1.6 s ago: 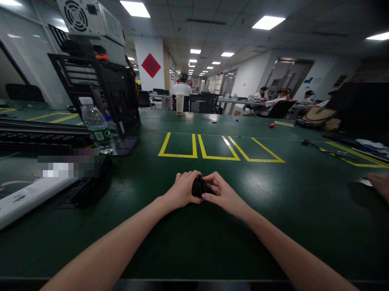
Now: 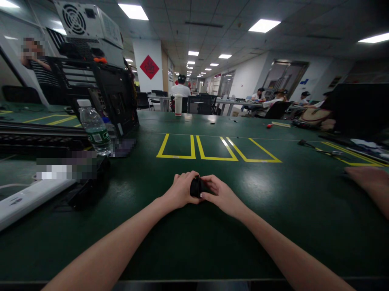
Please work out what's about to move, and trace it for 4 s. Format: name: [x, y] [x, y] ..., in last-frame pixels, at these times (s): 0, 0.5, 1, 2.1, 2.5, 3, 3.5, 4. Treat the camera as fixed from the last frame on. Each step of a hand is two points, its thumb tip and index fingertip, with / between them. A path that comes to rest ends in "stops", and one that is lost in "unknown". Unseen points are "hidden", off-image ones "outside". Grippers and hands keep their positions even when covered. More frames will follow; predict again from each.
right hand: [204, 196]/[201, 181] [203, 192]/[201, 181] [203, 194]/[201, 183] [200, 191]/[198, 184] [199, 192]/[197, 184] [200, 190]/[199, 182] [202, 187]/[198, 183] [201, 185]/[199, 180]

